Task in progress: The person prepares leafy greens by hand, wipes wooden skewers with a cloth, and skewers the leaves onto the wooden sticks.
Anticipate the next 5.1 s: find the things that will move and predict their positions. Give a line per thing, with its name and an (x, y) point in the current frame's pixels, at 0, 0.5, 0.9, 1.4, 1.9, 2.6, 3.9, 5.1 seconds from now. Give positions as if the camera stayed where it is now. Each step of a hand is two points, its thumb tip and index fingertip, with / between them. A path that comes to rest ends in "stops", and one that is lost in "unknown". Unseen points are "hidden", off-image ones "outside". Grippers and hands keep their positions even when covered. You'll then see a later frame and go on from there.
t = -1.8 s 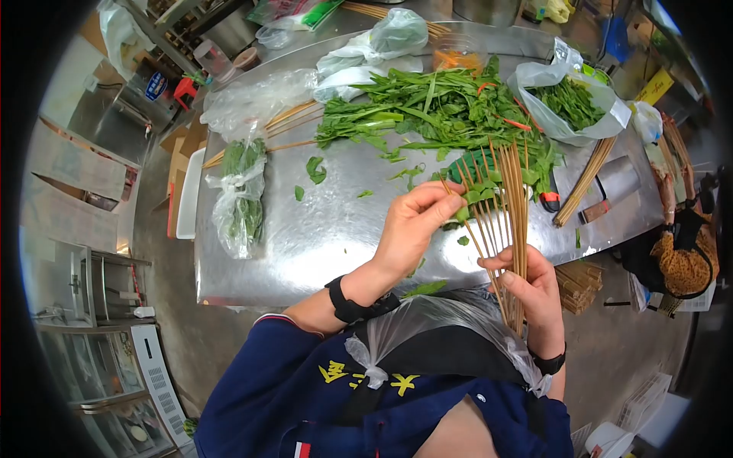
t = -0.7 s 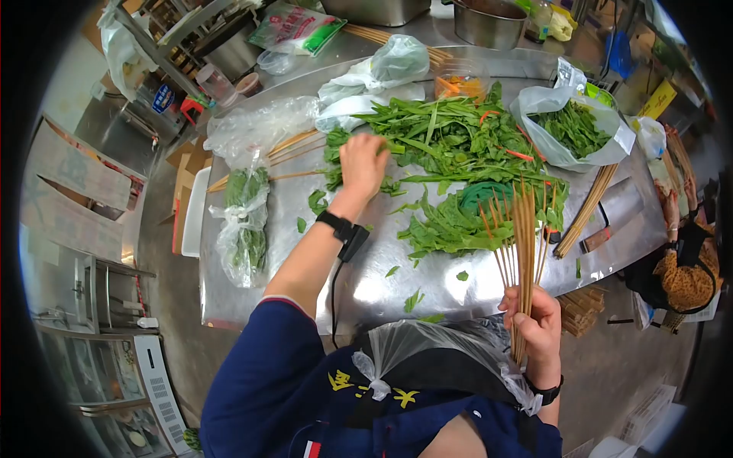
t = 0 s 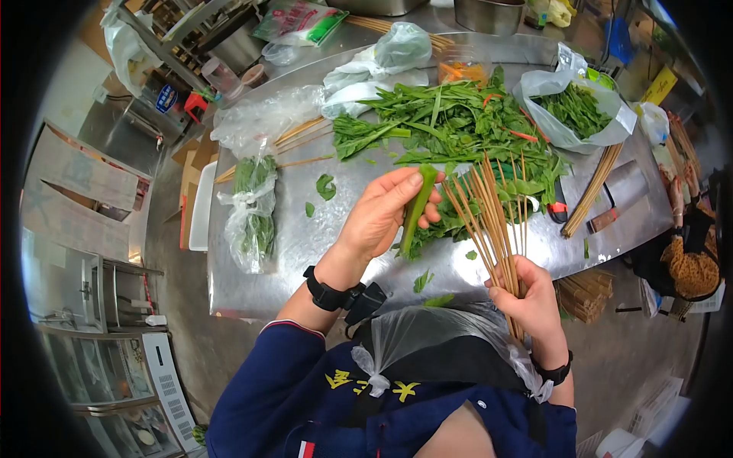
bunch of wooden skewers with greens: (497, 238) (498, 240) (499, 240) (496, 243) (503, 242) (514, 235) (485, 248) (506, 239)
long green leaf: (416, 208) (417, 208) (432, 205) (455, 234) (459, 228) (457, 242) (422, 251) (442, 240)
long green leaf: hidden hidden hidden hidden hidden (373, 128) (410, 208) (429, 230)
left hand: (414, 171)/(438, 172) (418, 170)/(442, 172) (433, 196)/(448, 193) (451, 234)/(461, 235) (452, 223)/(456, 231) (394, 118)/(386, 113) (403, 200)/(422, 193) (401, 201)/(408, 188)
right hand: (493, 287)/(496, 277) (494, 290)/(492, 280) (496, 290)/(494, 280) (495, 296)/(492, 283) (514, 286)/(503, 265) (516, 285)/(506, 270) (486, 299)/(481, 282) (511, 286)/(505, 264)

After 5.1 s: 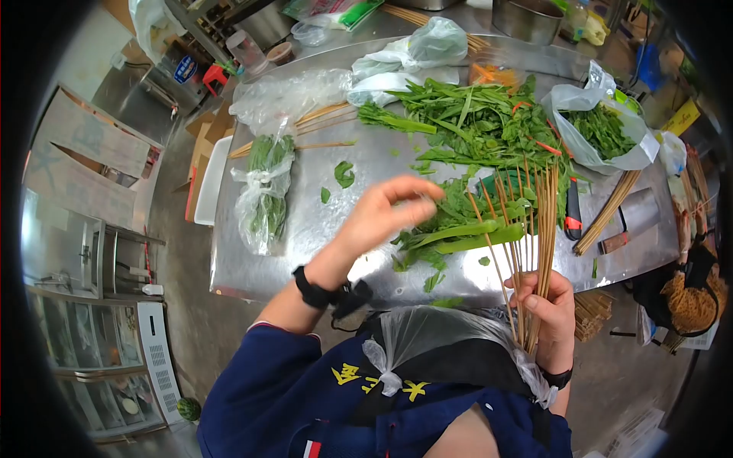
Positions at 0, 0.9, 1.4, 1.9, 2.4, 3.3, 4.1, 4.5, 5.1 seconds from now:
bunch of wooden skewers with greens: (527, 252) (522, 249) (506, 253) (499, 255) (501, 256) (503, 243) (447, 158) (348, 153) (284, 185)
bundle of bare wooden skewers: hidden hidden hidden hidden hidden hidden (463, 95) (395, 114) (429, 148)
long green leaf: (393, 119) (360, 152) (405, 253) (406, 243) (422, 238) (436, 235) hidden hidden hidden
left hand: (429, 200)/(436, 187) (366, 118)/(359, 110) (405, 197)/(437, 200) (411, 196)/(437, 198) (434, 234)/(447, 227) (463, 309)/(455, 297) (449, 169)/(486, 118) (369, 161)/(395, 177) (299, 178)/(320, 172)
right hand: (526, 299)/(523, 276) (521, 291)/(512, 274) (501, 306)/(497, 290) (498, 304)/(492, 290) (499, 303)/(493, 289) (502, 283)/(503, 269) (510, 259)/(494, 254) (430, 221)/(439, 234) (465, 194)/(472, 201)

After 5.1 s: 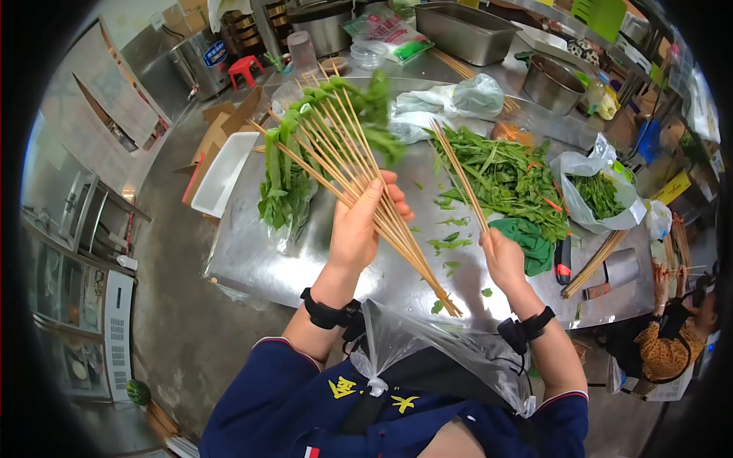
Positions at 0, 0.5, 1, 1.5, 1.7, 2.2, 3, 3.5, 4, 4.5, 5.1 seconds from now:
bunch of wooden skewers with greens: (357, 183) (408, 189) (540, 178) (523, 188) (514, 228) (554, 226) (567, 239) (561, 256) (588, 229) (625, 236) (612, 224)
bunch of wooden skewers with greens: hidden hidden hidden hidden hidden (489, 206) (490, 210) (469, 212) (469, 210) (328, 150) (404, 201)
bundle of bare wooden skewers: (464, 185) (475, 226) stops
left hand: (376, 180)/(392, 180) (432, 197)/(447, 181) (398, 237)/(409, 237) (496, 214)/(509, 205) (532, 236)/(542, 231) (549, 247)/(544, 260) (546, 247)/(543, 259) (517, 231)/(509, 272) (517, 232)/(504, 273) (360, 127)/(367, 160) (418, 216)/(401, 217)
right hand: (487, 229)/(490, 237) (453, 255)/(442, 252) (539, 227)/(524, 242) (493, 273)/(482, 277) (506, 291)/(491, 295) (561, 217)/(553, 214) (567, 216)/(559, 213) (557, 263)/(542, 286) (615, 185)/(604, 207) (629, 225)/(620, 249) (611, 221)/(599, 244)

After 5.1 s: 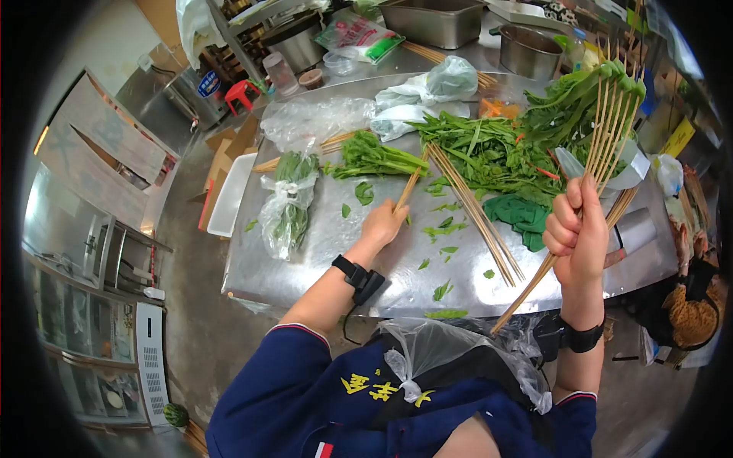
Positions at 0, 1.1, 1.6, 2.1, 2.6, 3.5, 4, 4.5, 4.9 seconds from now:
bunch of wooden skewers with greens: (592, 177) (341, 128) (300, 138) (320, 137) (346, 120) (403, 138) (381, 148) (402, 125) (434, 125)
bunch of wooden skewers with greens: (401, 195) (396, 221) stops
orange rubber band: hidden hidden (503, 107) (514, 82) (459, 177) (487, 244) (535, 188) (476, 235) (472, 257)
left hand: (407, 206)/(392, 210) (405, 167)/(419, 205) (379, 156)/(402, 188) (387, 159)/(406, 190) (454, 182)/(457, 176) (439, 160)/(455, 197) (433, 175)/(443, 214) (442, 169)/(454, 211) (454, 183)/(457, 216)
right hand: (591, 174)/(580, 203) (524, 104)/(523, 99) (508, 102)/(505, 102) (518, 80)/(516, 76) (472, 174)/(465, 159) (464, 268)/(486, 198) (528, 187)/(518, 147) (484, 242)/(475, 199) (514, 238)/(492, 242)

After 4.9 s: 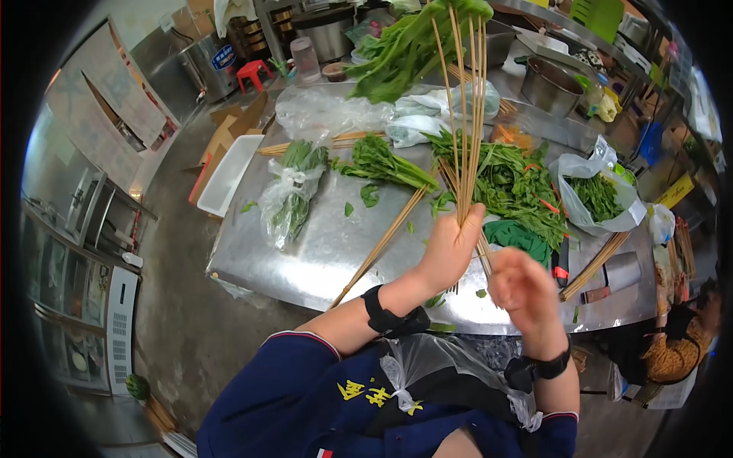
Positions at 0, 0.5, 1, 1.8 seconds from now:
bunch of wooden skewers with greens: (467, 143) (422, 131) (428, 129) (418, 129)
orange rubber band: (487, 275) (461, 265) (480, 253) (451, 265)
left hand: (477, 202)/(472, 234) (458, 180)/(459, 218) (448, 188)/(446, 226) (448, 182)/(448, 221)
right hand: (528, 263)/(506, 264) (452, 279)/(462, 229) (508, 251)/(479, 258) (485, 250)/(465, 243)

